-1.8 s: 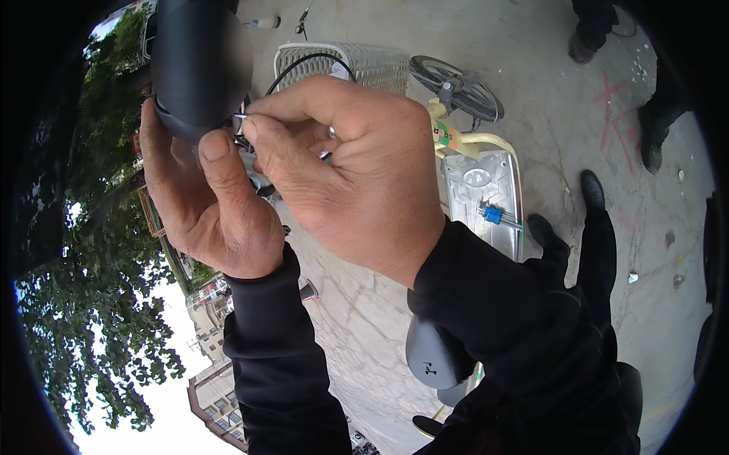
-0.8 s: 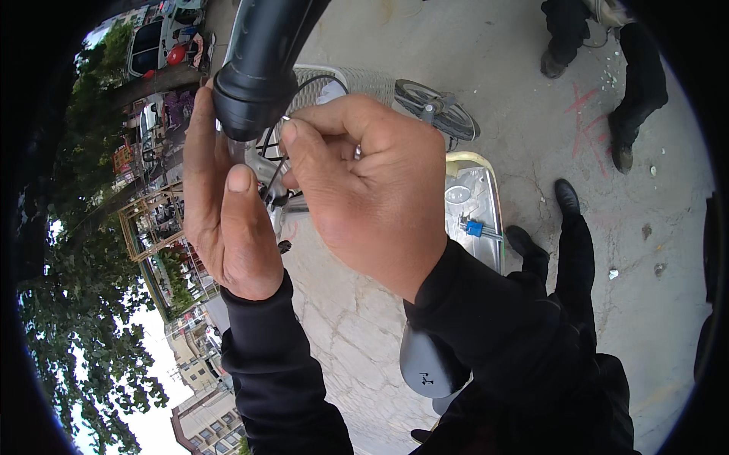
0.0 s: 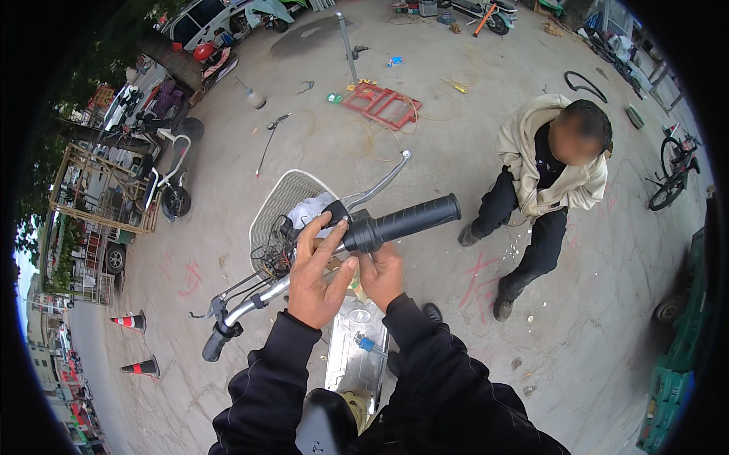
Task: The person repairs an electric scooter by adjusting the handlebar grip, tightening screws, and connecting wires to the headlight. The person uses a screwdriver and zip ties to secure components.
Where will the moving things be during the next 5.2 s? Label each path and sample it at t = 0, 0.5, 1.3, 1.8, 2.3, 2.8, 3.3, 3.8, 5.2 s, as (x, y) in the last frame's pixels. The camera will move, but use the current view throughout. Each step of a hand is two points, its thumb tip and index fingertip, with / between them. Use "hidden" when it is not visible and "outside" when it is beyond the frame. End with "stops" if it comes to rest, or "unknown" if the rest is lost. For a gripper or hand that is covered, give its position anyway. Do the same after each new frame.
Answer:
thin silver hex key: hidden hidden (395, 259) (288, 263) (322, 213) (317, 229) (319, 212) (323, 211) (331, 266)
ribbed black throttle grip with short wire: (403, 222) (403, 222) (403, 222) (403, 222) (411, 221) (404, 226) (375, 234) (384, 228) (411, 236)
silver scooter handlebar: (277, 290) (277, 290) (277, 290) (281, 285) (286, 279) (281, 279) (273, 288) (276, 288) (290, 285)
left hand: (354, 261)/(345, 223) (339, 270)/(319, 243) (383, 277)/(392, 276) (296, 269)/(317, 268) (317, 227)/(326, 231) (318, 236)/(322, 239) (328, 223)/(329, 232) (335, 220)/(334, 233) (294, 261)/(321, 270)
right hand: (361, 249)/(359, 241) (386, 239)/(375, 251) (400, 257)/(392, 259) (434, 182)/(435, 200) (435, 205)/(444, 219) (435, 215)/(448, 226) (383, 259)/(390, 225) (394, 249)/(392, 218) (426, 234)/(424, 233)

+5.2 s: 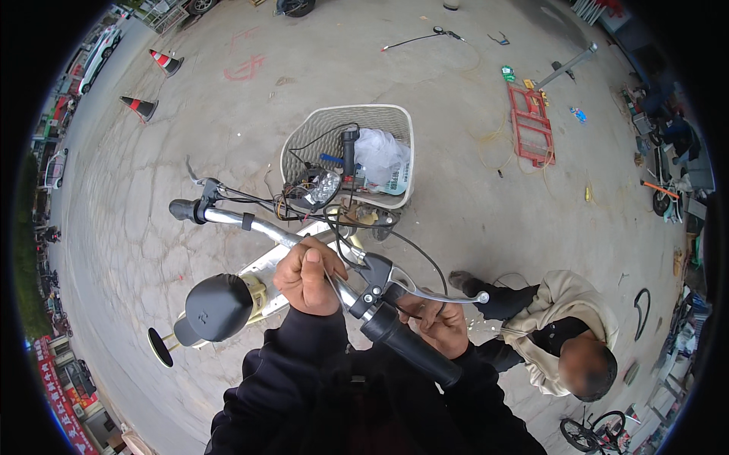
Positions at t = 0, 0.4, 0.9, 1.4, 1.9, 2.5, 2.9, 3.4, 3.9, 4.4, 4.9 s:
thin silver hex key: (334, 286) (323, 277) (349, 288) (377, 302) (329, 320) (313, 365) (324, 333) (353, 319) (358, 331) (350, 332) (349, 327)
ribbed black throttle grip with short wire: (410, 345) (410, 345) (422, 335) (412, 304) (402, 336) (417, 351) stops
silver scooter handlebar: (290, 239) (285, 234) (306, 230) (299, 229) (279, 240) (291, 245) stops
left hand: (309, 250)/(324, 270) (303, 237)/(320, 257) (353, 248)/(354, 259) (377, 258)/(367, 259) (321, 270)/(320, 279) (298, 336)/(308, 333) (296, 331)/(293, 341) (331, 334)/(325, 325) (319, 350)/(337, 353) (335, 349)/(344, 363) (340, 361)/(327, 356)
right hand: (425, 325)/(424, 326) (453, 291)/(434, 309) (433, 356)/(464, 328) (379, 316)/(406, 289) (402, 346)/(436, 310) (323, 385)/(319, 363) (324, 344)/(325, 332) (359, 318)/(349, 314) (373, 319)/(357, 316) (360, 322)/(341, 329) (352, 319)/(338, 328)

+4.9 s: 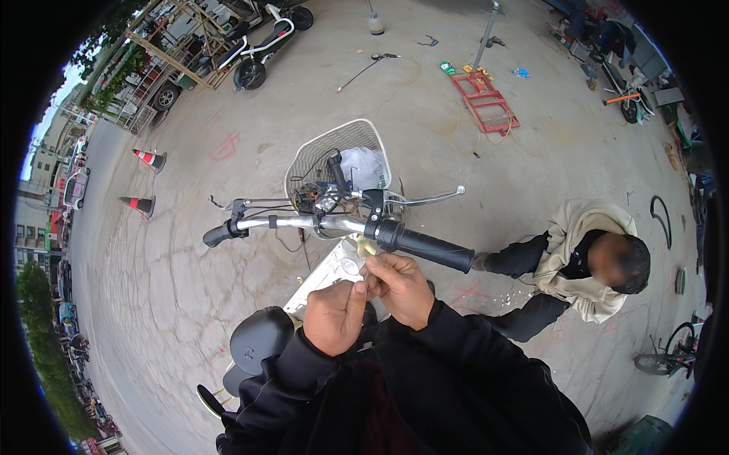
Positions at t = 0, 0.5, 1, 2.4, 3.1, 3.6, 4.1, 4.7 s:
thin silver hex key: (370, 264) (366, 277) (364, 279) hidden (369, 192) (370, 186) (372, 188) (357, 186)
ribbed black throttle grip with short wire: (426, 247) (426, 247) (426, 247) (436, 225) (441, 219) (444, 249) (497, 257) (520, 303)
left hand: (371, 291)/(361, 300) (363, 293)/(373, 311) (362, 296)/(359, 307) (331, 235)/(329, 240) (379, 198)/(375, 202) (361, 201)/(360, 213) (362, 203)/(361, 214) (339, 205)/(346, 217)
right hand: (371, 257)/(363, 273) (367, 262)/(362, 281) (363, 266)/(356, 283) (411, 234)/(420, 213) (402, 243)/(418, 222) (404, 253)/(426, 234) (436, 272)/(450, 258) (500, 299)/(505, 293)

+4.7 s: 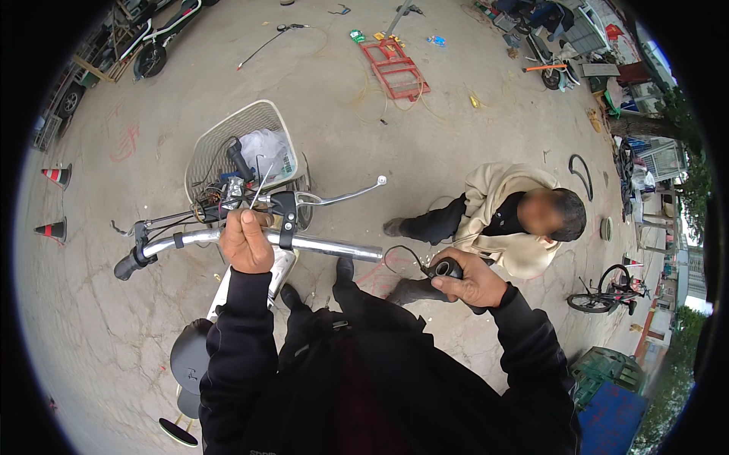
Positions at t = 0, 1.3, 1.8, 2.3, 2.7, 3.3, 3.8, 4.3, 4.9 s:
thin silver hex key: (263, 184) (226, 340) hidden hidden hidden hidden hidden hidden hidden
ribbed black throttle grip with short wire: (448, 273) (419, 161) (370, 146) stops
black throttle grip with wide collar and long cable: (238, 158) (238, 158) (238, 158) (238, 158) (238, 158) (238, 158) (238, 158) (238, 158) (233, 101)
left hand: (246, 211)/(256, 221) (209, 332)/(221, 342) (231, 305)/(232, 320) (202, 299)/(212, 314) (145, 310)/(154, 318) (170, 150)/(161, 161) (221, 159)/(215, 154) (213, 173)/(206, 174) (195, 107)/(188, 122)
right hand: (434, 286)/(437, 275) (432, 143)/(444, 138) (395, 269)/(399, 273) (313, 276)/(319, 279) (297, 275)/(303, 278) (384, 256)/(385, 260) (409, 306)/(408, 310) (405, 301)/(403, 305) (406, 165)/(406, 162)

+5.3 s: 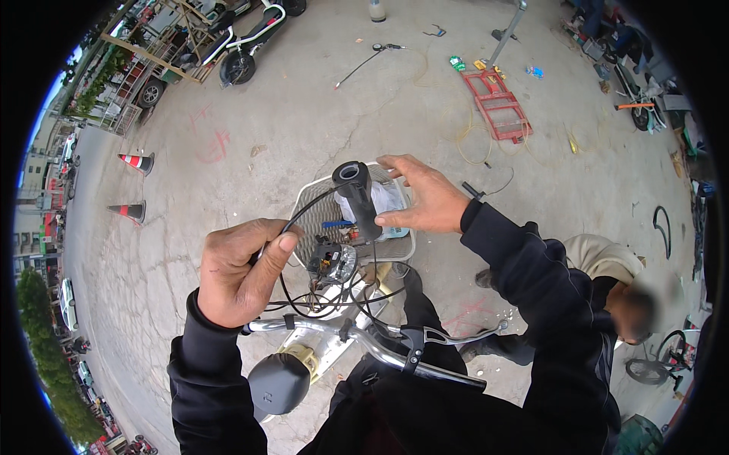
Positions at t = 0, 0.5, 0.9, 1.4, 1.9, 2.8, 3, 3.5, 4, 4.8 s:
black throttle grip with wide collar and long cable: (358, 200) (360, 245) (482, 327) (495, 399) (512, 359) (531, 365) (524, 362) (509, 358) (467, 340) (452, 316)
silver scooter handlebar: (350, 330) (350, 330) (350, 330) (350, 330) (350, 330) (354, 325) (355, 325) (356, 322) (344, 321) (342, 315)
left hand: (293, 238)/(293, 236) (281, 322)/(283, 311) (288, 360)/(287, 355) (355, 382)/(359, 380) (393, 373)/(398, 362) (393, 357)/(377, 335) (393, 349)/(381, 328) (390, 345)/(379, 326) (395, 346)/(376, 337) (363, 395)/(358, 387)
right hand: (380, 220)/(383, 161) (362, 279)/(357, 252) (478, 351)/(488, 314) (476, 422)/(490, 406) (507, 383)/(517, 359) (487, 402)/(509, 359) (483, 395)/(504, 355) (467, 390)/(492, 350) (431, 370)/(456, 340) (435, 343)/(452, 329)

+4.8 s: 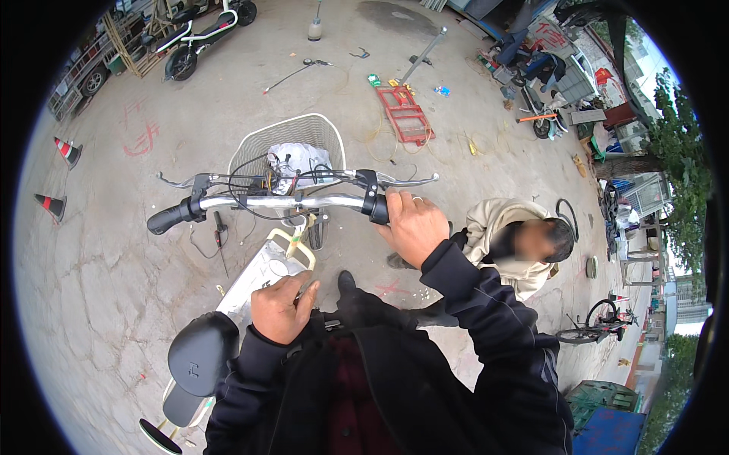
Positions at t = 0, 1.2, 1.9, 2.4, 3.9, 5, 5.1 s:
black throttle grip with wide collar and long cable: (387, 209) (393, 208) (390, 212) (399, 218) (468, 184) (465, 247) (461, 244)
left hand: (317, 286)/(310, 276) (286, 207)/(303, 214) (258, 224)/(285, 240) (262, 215)/(289, 233) (363, 120)/(364, 143) (317, 235)/(321, 238) (293, 229)/(289, 226)
right hand: (379, 226)/(393, 198) (385, 220)/(396, 197) (375, 237)/(386, 214) (387, 241)/(400, 237) (458, 203)/(459, 184) (457, 263)/(463, 256) (457, 264)/(453, 253)

